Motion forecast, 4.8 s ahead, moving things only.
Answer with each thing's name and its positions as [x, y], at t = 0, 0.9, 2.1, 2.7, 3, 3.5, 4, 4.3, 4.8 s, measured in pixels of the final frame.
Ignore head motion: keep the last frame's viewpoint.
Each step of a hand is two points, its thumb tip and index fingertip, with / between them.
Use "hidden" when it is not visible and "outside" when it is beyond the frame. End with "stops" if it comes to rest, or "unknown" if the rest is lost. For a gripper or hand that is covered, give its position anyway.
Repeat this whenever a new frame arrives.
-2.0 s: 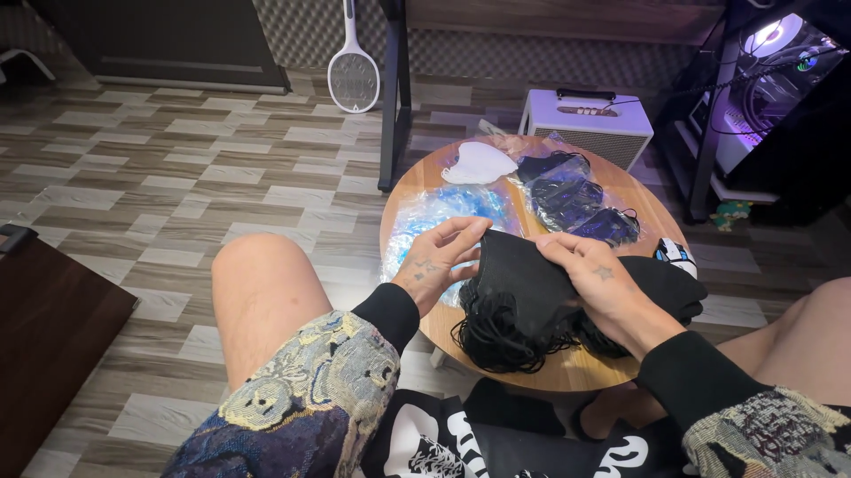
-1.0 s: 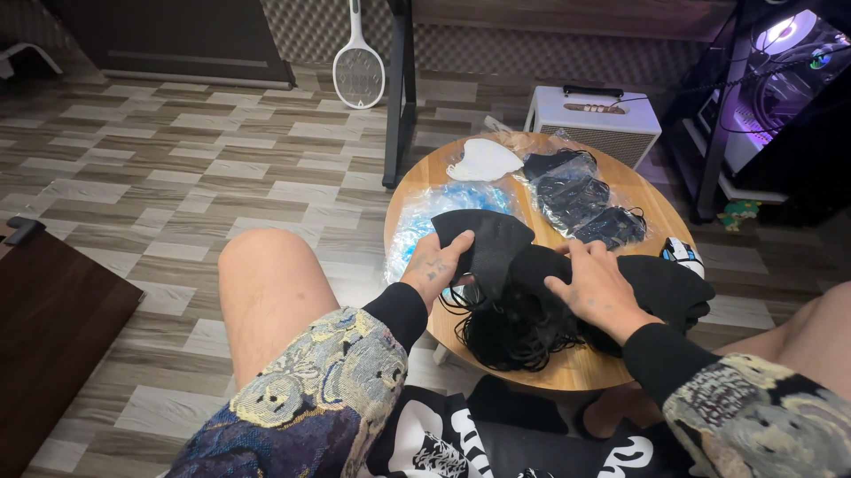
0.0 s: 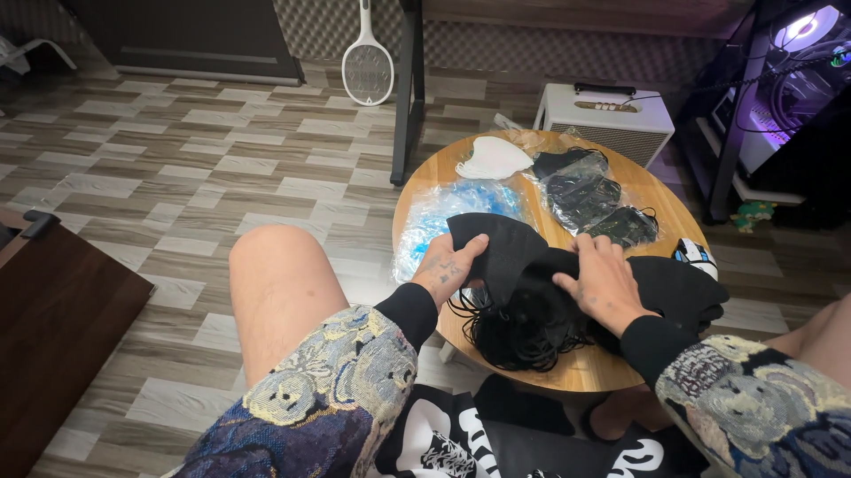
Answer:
stack of black face masks: [499, 246] [505, 233] [525, 259] [534, 266] [532, 265] [511, 243] stops
black face mask: [548, 278] [541, 272] [529, 261] hidden hidden hidden hidden hidden hidden
left hand: [489, 233]/[483, 242] [513, 236]/[512, 240] [517, 224]/[520, 237] [503, 216]/[504, 216] [495, 206]/[508, 211] [505, 233]/[498, 247] [491, 229]/[485, 243] [496, 232]/[488, 245] [496, 234]/[490, 245]
right hand: [558, 279]/[574, 255] [554, 245]/[551, 234] [547, 222]/[541, 219] [562, 237]/[541, 239] [563, 234]/[545, 234] [569, 217]/[552, 228] [550, 291]/[567, 259] [558, 288]/[574, 270] [566, 268]/[575, 255]

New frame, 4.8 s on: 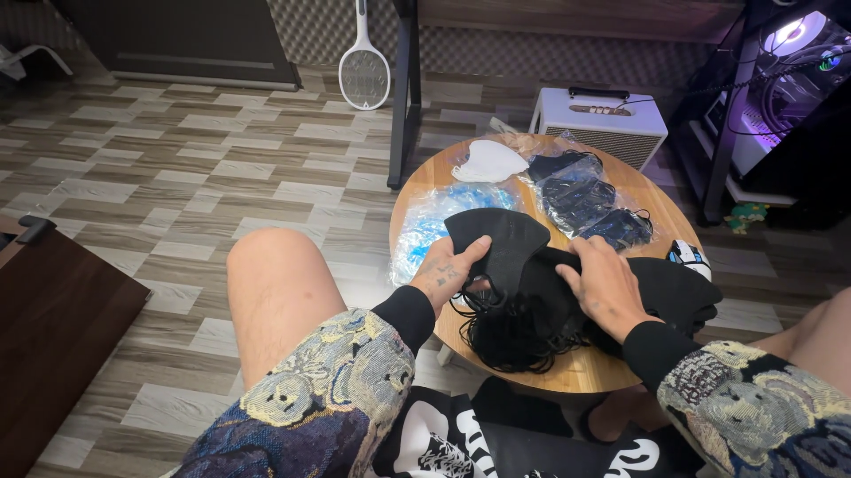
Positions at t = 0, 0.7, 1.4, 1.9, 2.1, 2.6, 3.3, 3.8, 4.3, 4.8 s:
stack of black face masks: [500, 242] [479, 232] [508, 257] [519, 254] [522, 252] [527, 259] [523, 254] [487, 231] [491, 234] [494, 235]
black face mask: [551, 279] [586, 249] [521, 263] [523, 258] hidden hidden hidden hidden hidden hidden
left hand: [490, 237]/[485, 248] [469, 229]/[466, 239] [534, 253]/[530, 259] [507, 227]/[515, 244] [502, 217]/[507, 231] [488, 210]/[494, 209] [507, 210]/[517, 222] [483, 223]/[477, 240] stops
right hand: [560, 270]/[569, 257] [603, 215]/[594, 212] [526, 232]/[536, 231] [537, 217]/[537, 214] [550, 216]/[536, 224] [557, 227]/[534, 227] [550, 213]/[530, 218] [550, 265]/[556, 247] [547, 280]/[555, 266] [560, 245]/[559, 239]

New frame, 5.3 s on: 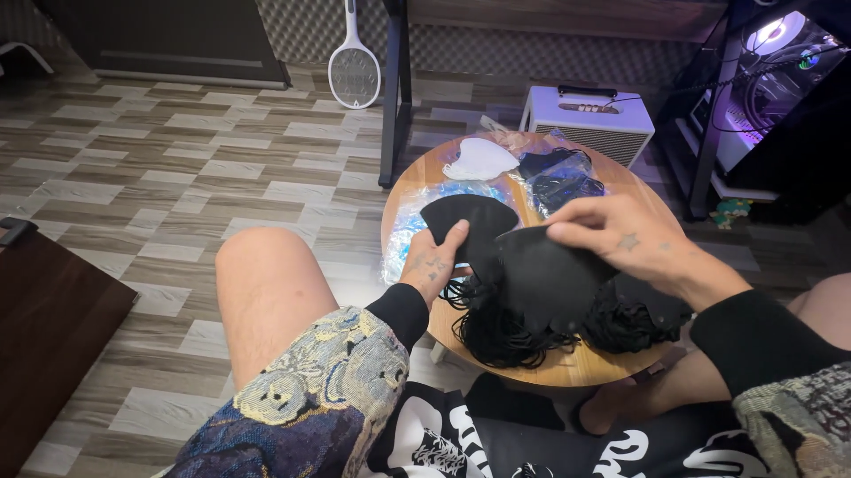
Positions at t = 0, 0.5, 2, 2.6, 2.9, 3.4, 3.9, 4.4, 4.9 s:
stack of black face masks: [472, 224] [490, 241] [514, 259] [502, 247] [481, 234] stops
black face mask: [549, 271] [506, 253] hidden hidden hidden hidden hidden hidden hidden
black face mask: hidden hidden hidden hidden [532, 280] [532, 280] [534, 275] [552, 241] [516, 292]
left hand: [468, 217]/[465, 233] [506, 237]/[504, 247] [476, 207]/[482, 207] [510, 238]/[503, 249] [475, 229]/[470, 240] [476, 229]/[468, 238] [478, 230]/[471, 238] [475, 228]/[468, 236] [486, 231]/[475, 239]
right hand: [549, 227]/[540, 225] [511, 225]/[521, 222] [535, 229]/[523, 225] [539, 209]/[517, 206] [544, 263]/[549, 245] [537, 289]/[555, 260] [547, 264]/[553, 249] [569, 226]/[568, 214] [531, 256]/[518, 258]

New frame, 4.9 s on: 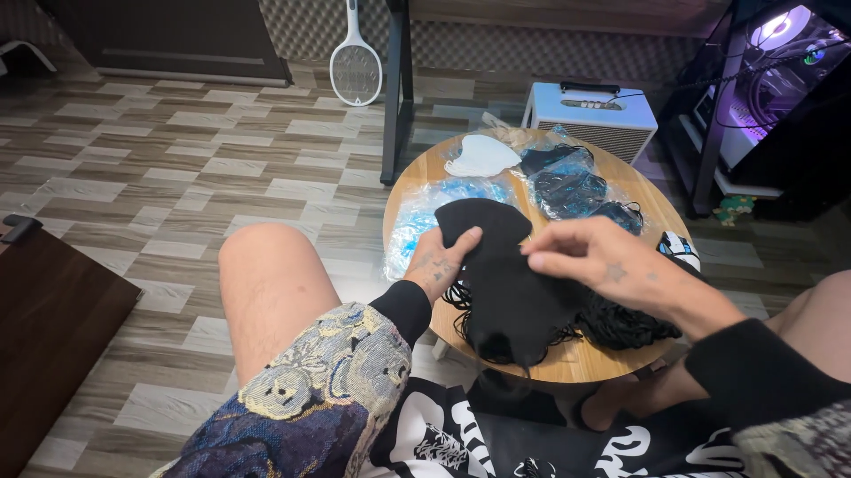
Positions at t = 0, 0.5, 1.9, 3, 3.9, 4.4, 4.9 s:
stack of black face masks: [483, 226] [497, 248] [518, 254] [474, 223] [482, 228] [471, 227] [476, 219]
black face mask: [516, 289] [507, 257] hidden hidden hidden hidden hidden
black face mask: hidden hidden hidden [532, 278] [537, 266] [564, 240] [518, 254]
left hand: [486, 228]/[475, 237] [517, 245]/[513, 249] [478, 205]/[489, 204] [471, 217]/[466, 232] [476, 219]/[472, 233] [464, 224]/[464, 231] [506, 226]/[505, 247]
right hand: [531, 254]/[518, 256] [522, 226]/[529, 220] [540, 222]/[523, 222] [555, 256]/[557, 241] [560, 256]/[566, 249] [586, 211]/[579, 215] [536, 226]/[531, 216]

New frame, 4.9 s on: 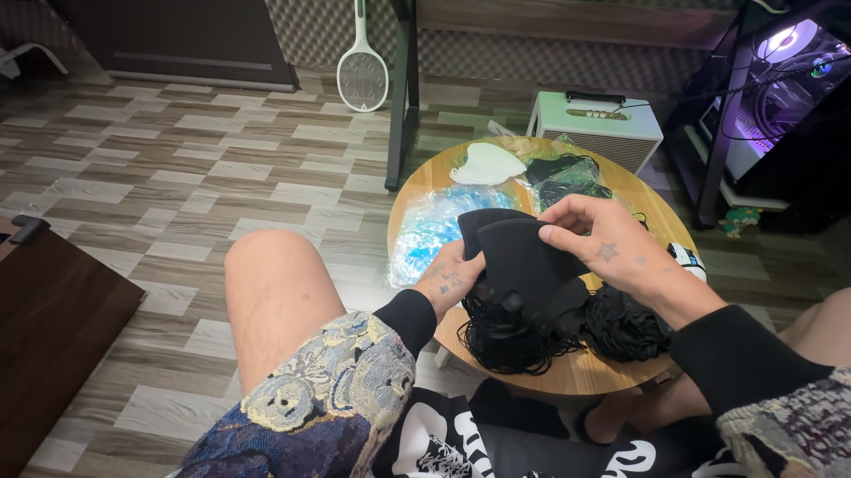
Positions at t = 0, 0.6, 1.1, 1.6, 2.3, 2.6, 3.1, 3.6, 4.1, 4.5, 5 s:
stack of black face masks: [484, 226] [506, 248] [517, 256] [518, 256] [518, 258] [521, 255] [513, 255] [481, 240] [491, 241] [475, 239] [475, 227]
black face mask: hidden hidden hidden hidden hidden hidden hidden [538, 285] [548, 278] [571, 254] [515, 255]
left hand: [515, 233]/[512, 254] [509, 189]/[505, 232] [502, 211]/[489, 225] [493, 217]/[494, 210] [491, 221]/[495, 218] [484, 205]/[500, 200] [522, 237]/[519, 253] [477, 229]/[466, 240] [488, 233]/[477, 244] [475, 230]/[464, 241] [506, 233]/[501, 245]
right hand: [545, 234]/[539, 224] [535, 239]/[542, 227] [537, 222]/[535, 214] [540, 224]/[534, 217] [538, 231]/[534, 224] [541, 232]/[528, 230] [523, 220]/[519, 212] [550, 294]/[560, 267] [567, 276]/[573, 262] [596, 236]/[592, 224] [536, 228]/[530, 216]

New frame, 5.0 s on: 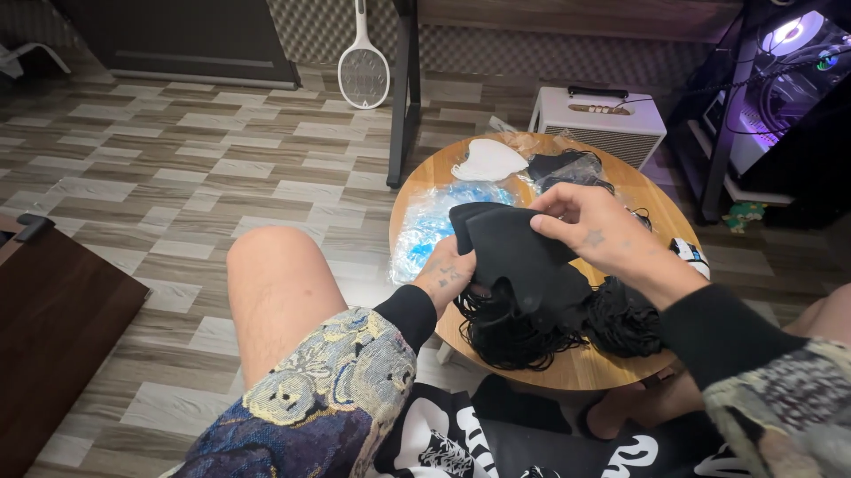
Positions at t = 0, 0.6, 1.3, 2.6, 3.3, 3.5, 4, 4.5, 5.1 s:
stack of black face masks: [476, 223] [502, 239] [525, 259] [526, 261] [512, 250] [487, 234] [474, 234] [473, 233] [479, 225]
black face mask: hidden hidden hidden hidden hidden [540, 283] [540, 283] [552, 269] [514, 252]
left hand: [507, 229]/[503, 241] [521, 196]/[514, 227] [492, 206]/[499, 203] [500, 211]/[510, 214] [521, 243]/[513, 257] [481, 229]/[475, 245] [468, 229]/[459, 240] [472, 226]/[461, 239] [508, 233]/[506, 245]
right hand: [537, 223]/[531, 211] [530, 229]/[543, 214] [541, 227]/[523, 231] [536, 229]/[517, 237] [530, 212]/[521, 217] [569, 232]/[562, 239] [555, 296]/[570, 279] [579, 256]/[587, 250] [539, 230]/[541, 222]

